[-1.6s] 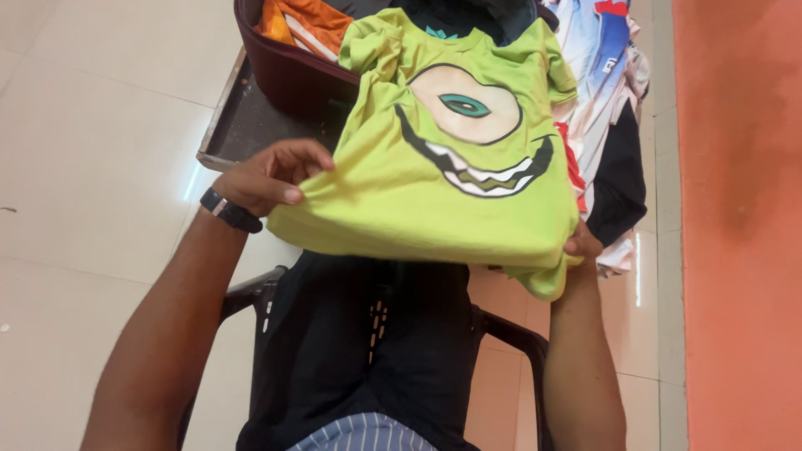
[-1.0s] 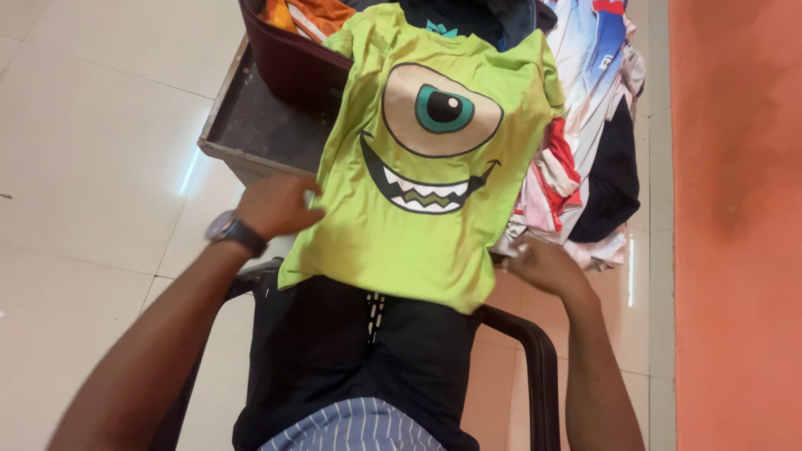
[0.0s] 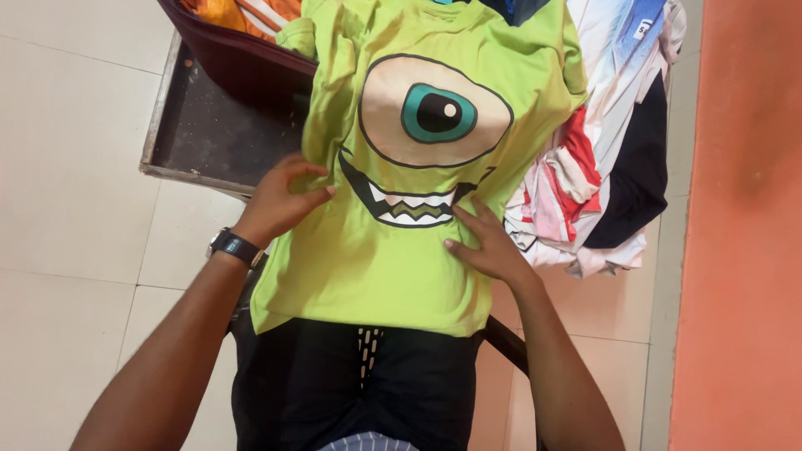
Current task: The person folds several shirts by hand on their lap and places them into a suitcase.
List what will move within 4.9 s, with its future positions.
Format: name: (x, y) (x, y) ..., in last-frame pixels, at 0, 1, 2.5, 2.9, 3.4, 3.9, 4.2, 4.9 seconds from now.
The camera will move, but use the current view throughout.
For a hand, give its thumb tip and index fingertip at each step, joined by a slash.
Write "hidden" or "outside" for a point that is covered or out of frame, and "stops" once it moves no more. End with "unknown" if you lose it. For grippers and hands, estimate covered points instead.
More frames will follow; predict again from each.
lime green one-eyed monster T-shirt: (407, 169) (411, 192) (390, 194) (382, 237) (381, 241) (380, 239) (372, 233) (393, 263)
left hand: (331, 191)/(323, 175) (372, 336)/(366, 330) (208, 111)/(230, 109) (310, 217)/(307, 206) (338, 193)/(328, 184) (318, 173)/(305, 167) (306, 148)/(289, 152) (373, 229)/(359, 218)
right hand: (447, 245)/(454, 207) (467, 210)/(474, 173) (485, 220)/(484, 197) (456, 237)/(467, 240) (452, 240)/(458, 190) (488, 211)/(492, 204) (484, 218)/(480, 212) (461, 243)/(432, 214)

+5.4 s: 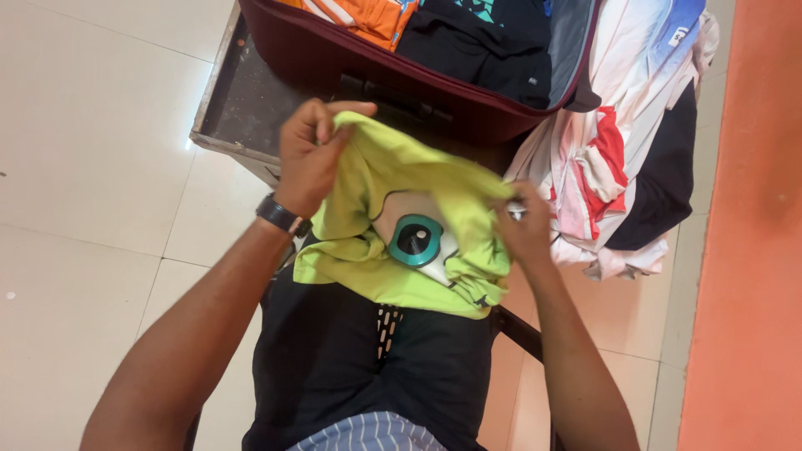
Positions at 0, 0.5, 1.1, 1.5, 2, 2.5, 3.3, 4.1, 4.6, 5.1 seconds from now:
lime green one-eyed monster T-shirt: (407, 219) (412, 229) (411, 208) (432, 238) (425, 251) (440, 234) (485, 200) (780, 230) (743, 46) (626, 125)
left hand: (354, 125)/(329, 136) (366, 181)/(363, 139) (337, 108)/(334, 116) (422, 188)/(441, 188) (425, 191)/(419, 146) (432, 221)/(432, 191) (463, 294)/(469, 257) (410, 226)/(402, 228) (402, 242)/(400, 228) (390, 216)/(388, 178)
right hand: (488, 203)/(495, 200) (530, 199)/(531, 208) (534, 184)/(524, 204) (468, 238)/(455, 216) (440, 279)/(457, 218) (475, 210)/(457, 185) (504, 208)/(488, 188) outside (574, 131)/(607, 108) (556, 165)/(590, 149)

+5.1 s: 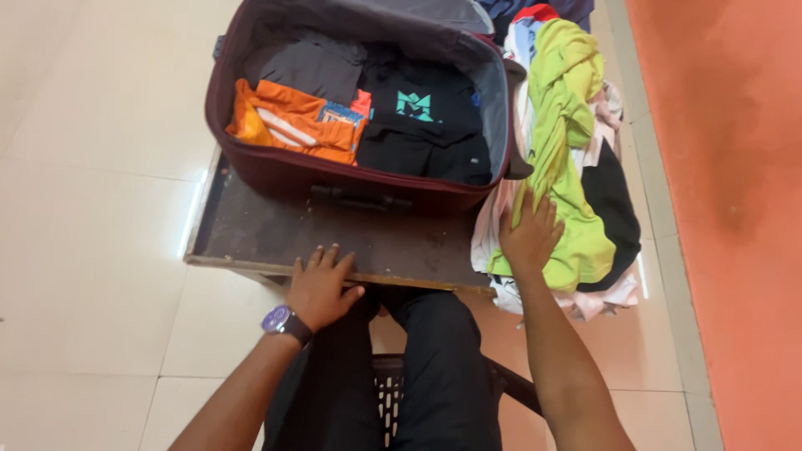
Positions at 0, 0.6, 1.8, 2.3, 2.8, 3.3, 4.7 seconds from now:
orange shirt with blue patches: (294, 123) (294, 123) (283, 107) (350, 131) (366, 279) (371, 265) (376, 267)
left hand: (360, 292)/(353, 256) (367, 287)/(348, 271) (372, 304)/(354, 264) (366, 267)/(364, 268) (301, 226)/(362, 225) (346, 259)/(320, 237) (286, 295)/(287, 289)
right hand: (504, 210)/(530, 189) (468, 254)/(506, 228) (317, 135)/(328, 113) (372, 136)/(391, 89) (422, 281)/(406, 261) (409, 287)/(402, 272) (449, 284)/(457, 239)

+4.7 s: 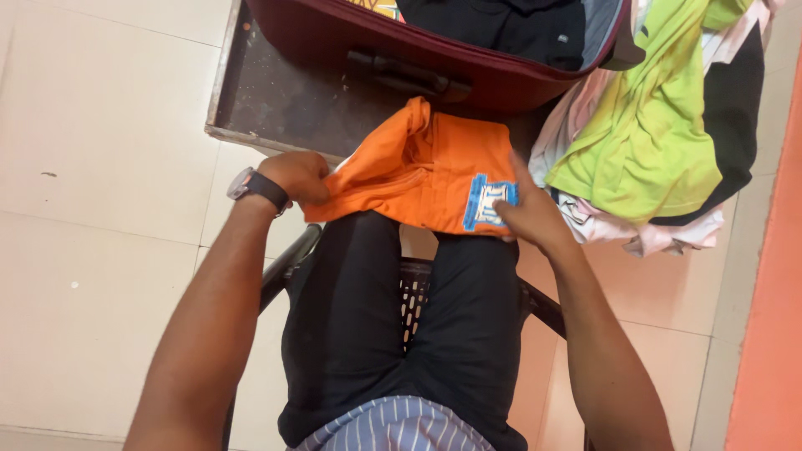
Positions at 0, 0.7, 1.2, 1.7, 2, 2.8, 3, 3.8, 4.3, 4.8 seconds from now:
orange shirt with blue patches: (420, 175) (399, 175) (412, 173) (411, 181) (411, 189) (457, 195) (447, 190) (442, 208) (431, 205) (440, 209)
left hand: (319, 191)/(320, 187) (302, 167)/(286, 163) (402, 202)/(405, 187) (447, 150)/(424, 139) (473, 131)/(460, 130) (403, 167)/(404, 156) (378, 203)/(373, 186) (393, 291)/(384, 286) (364, 171)/(364, 155) (387, 199)/(390, 160)
right hand: (499, 206)/(517, 157) (479, 197)/(499, 174) (444, 257)/(425, 241) (451, 245)/(448, 234) (523, 212)/(536, 179) (553, 202)/(555, 195) (540, 222)/(532, 195) (560, 246)/(554, 251) (525, 193)/(524, 184) (529, 192)/(526, 160)

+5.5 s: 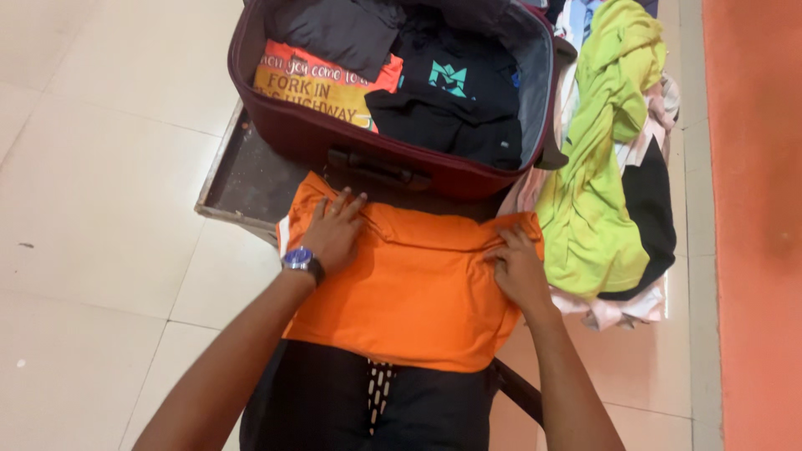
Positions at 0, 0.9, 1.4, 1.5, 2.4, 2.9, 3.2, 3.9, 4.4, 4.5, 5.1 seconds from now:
orange shirt with blue patches: (407, 276) (402, 282) (384, 280) (375, 278) (414, 288) (429, 288) (421, 298) (390, 313) (371, 298) (371, 298) (394, 309)
left hand: (350, 239)/(359, 222) (321, 252)/(301, 218) (309, 243)/(306, 205) (302, 236)/(305, 201) (378, 280)/(395, 251) (372, 286)/(391, 236) (375, 312)/(378, 298) (368, 297)/(388, 272) (388, 272)/(378, 227) (385, 276)/(386, 232) (399, 288)/(386, 239)
right hand: (500, 263)/(485, 250) (498, 252)/(495, 231) (500, 237)/(526, 207) (492, 236)/(518, 203) (363, 305)/(375, 282) (383, 298)/(389, 283) (383, 349)/(376, 318) (458, 263)/(443, 245) (396, 287)/(404, 236) (395, 285)/(418, 227) (407, 284)/(414, 248)

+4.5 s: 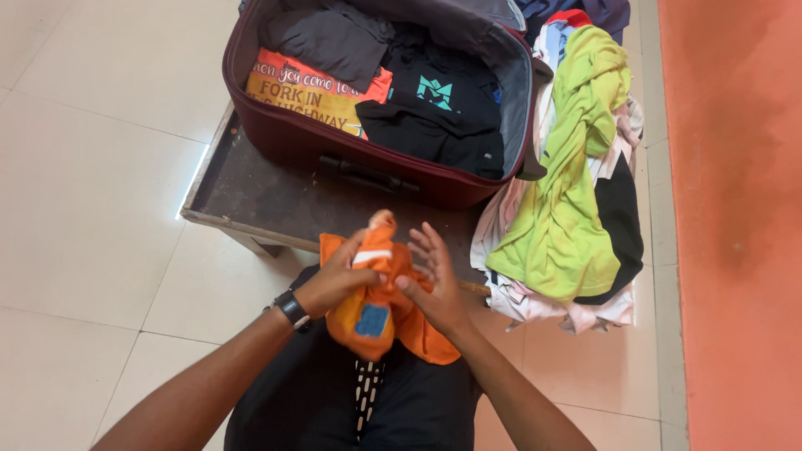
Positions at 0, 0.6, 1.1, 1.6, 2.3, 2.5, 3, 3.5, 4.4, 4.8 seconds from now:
orange shirt with blue patches: (382, 291) (399, 303) (549, 260) (766, 370) (568, 194) stops
left hand: (386, 275)/(386, 234) (397, 289)/(384, 242) (368, 349)/(362, 337) (366, 331)/(372, 312) (374, 312)/(376, 301) (372, 312)/(380, 286) (364, 288)/(365, 263) (365, 294)/(368, 268) (366, 305)/(371, 260) (368, 304)/(371, 258)
right hand: (398, 283)/(418, 229) (406, 284)/(411, 250) (556, 237)/(600, 206) outside (513, 244)/(543, 228) (502, 255)/(536, 239) unknown

